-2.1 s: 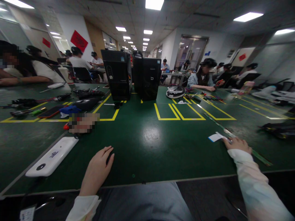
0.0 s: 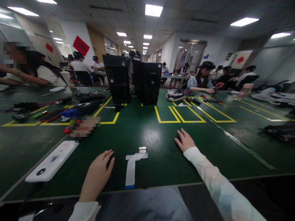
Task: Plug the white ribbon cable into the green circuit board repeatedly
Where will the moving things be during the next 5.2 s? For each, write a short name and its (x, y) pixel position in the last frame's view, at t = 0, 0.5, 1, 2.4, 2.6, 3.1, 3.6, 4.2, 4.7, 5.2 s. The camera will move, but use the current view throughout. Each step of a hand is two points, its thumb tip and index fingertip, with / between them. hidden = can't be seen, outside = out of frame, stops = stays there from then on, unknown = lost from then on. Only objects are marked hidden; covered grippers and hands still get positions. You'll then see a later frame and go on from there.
white ribbon cable: (132, 164) (132, 164) (132, 164) (132, 164) (132, 164) (132, 164) (136, 158) (139, 155) stops
long green circuit board: (234, 139) (235, 139) hidden (146, 130) (142, 131) (136, 135) (134, 137) (132, 143) stops
left hand: (114, 158)/(114, 152) (114, 159)/(113, 152) (114, 159)/(113, 152) (114, 159)/(113, 152) (114, 159)/(113, 152) (114, 159)/(113, 152) (139, 162)/(142, 154) (151, 161)/(149, 151) (151, 160)/(149, 150) (149, 159)/(149, 149)
right hand: (176, 139)/(178, 132) (235, 143)/(247, 145) unknown

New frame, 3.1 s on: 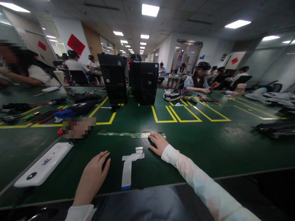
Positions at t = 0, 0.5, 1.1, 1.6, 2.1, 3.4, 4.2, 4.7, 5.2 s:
white ribbon cable: (128, 165) (133, 158) (136, 156) (136, 155) (136, 155) (140, 153) (132, 161) (131, 155) (130, 159)
long green circuit board: (132, 135) (130, 138) (128, 144) (129, 143) (128, 143) (129, 141) (127, 141) (128, 140) (129, 140)
left hand: (110, 160)/(109, 153) (135, 162)/(138, 154) (148, 161)/(146, 151) (148, 160)/(146, 150) (146, 159)/(146, 149) (144, 154)/(140, 147) (111, 163)/(110, 159) (147, 160)/(145, 150) (150, 157)/(147, 148)
right hand: (148, 146)/(148, 136) (147, 147)/(145, 139) (148, 151)/(146, 143) (149, 151)/(146, 143) (149, 153)/(146, 143) (149, 153)/(146, 143) (147, 156)/(143, 145) (149, 150)/(146, 142) (152, 151)/(146, 144)

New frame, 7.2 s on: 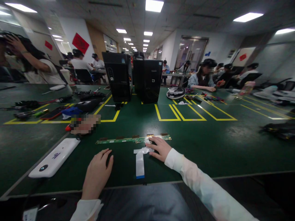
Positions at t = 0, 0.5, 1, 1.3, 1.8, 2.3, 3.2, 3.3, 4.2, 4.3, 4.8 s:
white ribbon cable: (140, 158) (182, 150) (197, 137) (201, 135) (209, 130) (207, 134) (138, 150) (138, 152) (137, 157) stops
long green circuit board: (135, 139) (177, 134) (209, 134) (217, 135) (225, 133) (229, 135) (229, 135) (229, 135) (229, 135) (229, 135) (222, 132)
right hand: (149, 154)/(146, 145) (190, 146)/(185, 140) (208, 142)/(208, 137) (212, 140)/(215, 137) (217, 134)/(222, 134) (212, 135)/(215, 134) (149, 146)/(145, 142) (149, 147)/(145, 144) (197, 127)/(204, 124) (209, 129)/(219, 127) (218, 136)/(223, 136)

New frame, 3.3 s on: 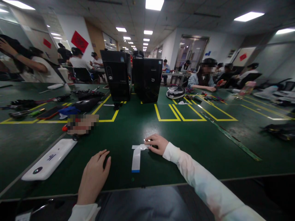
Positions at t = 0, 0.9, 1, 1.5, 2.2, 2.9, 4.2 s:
long green circuit board: (230, 136) (230, 136) (230, 136) (223, 133) (204, 134) (147, 135) (132, 141)
left hand: (111, 158)/(109, 152) (111, 158)/(108, 152) (111, 158)/(109, 152) (111, 158)/(108, 152) (110, 158)/(108, 152) (110, 158)/(109, 152) (148, 157)/(149, 149)
right hand: (149, 148)/(144, 145) (197, 128)/(205, 125) (209, 130)/(219, 128) (218, 137)/(224, 137) (221, 139)/(226, 135) (170, 143)/(168, 137) (154, 147)/(150, 141)

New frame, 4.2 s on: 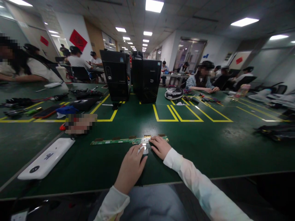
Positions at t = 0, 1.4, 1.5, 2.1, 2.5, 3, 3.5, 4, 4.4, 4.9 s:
white ribbon cable: (140, 151) (134, 153) (134, 153) (133, 153) (133, 153) (135, 160) (142, 159) (200, 154) (221, 150) (216, 139)
long green circuit board: (130, 141) (131, 141) (131, 141) (131, 140) (131, 140) (131, 140) (134, 141) (191, 138) (219, 138) (223, 136)
left hand: (146, 156)/(146, 148) (151, 160)/(149, 149) (151, 160)/(150, 149) (152, 158)/(149, 148) (153, 156)/(150, 147) (113, 156)/(111, 151) (114, 158)/(113, 153) stops
right hand: (151, 147)/(148, 141) (151, 147)/(147, 142) (151, 147)/(147, 142) (152, 148)/(147, 142) (153, 148)/(147, 142) (150, 150)/(145, 142) (150, 154)/(146, 146) (206, 151)/(200, 145) (232, 151)/(225, 147) unknown

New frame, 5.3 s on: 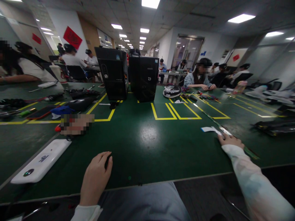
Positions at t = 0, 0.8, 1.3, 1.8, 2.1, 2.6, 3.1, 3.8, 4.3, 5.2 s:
white ribbon cable: (211, 129) (180, 127) (129, 150) (122, 161) (122, 161) (122, 161) (122, 161) (122, 161) (122, 161) (131, 151)
long green circuit board: (225, 131) (226, 133) (226, 133) (226, 133) (226, 133) (226, 133) (193, 129) (146, 132) (128, 137) (127, 137)
left hand: (112, 158)/(111, 152) (112, 158)/(111, 153) (112, 158)/(111, 153) (112, 158)/(111, 153) (112, 158)/(111, 153) (112, 158)/(111, 153) (112, 158)/(111, 153) (112, 158)/(110, 153) (112, 158)/(111, 153) (138, 153)/(139, 147)
right hand: (218, 134)/(223, 134) (188, 129)/(188, 127) (143, 149)/(138, 142) (147, 147)/(143, 137) (187, 129)/(195, 124) (218, 135)/(227, 136) (208, 140)/(207, 134) (167, 143)/(162, 135) (151, 149)/(147, 141) (148, 145)/(146, 137)

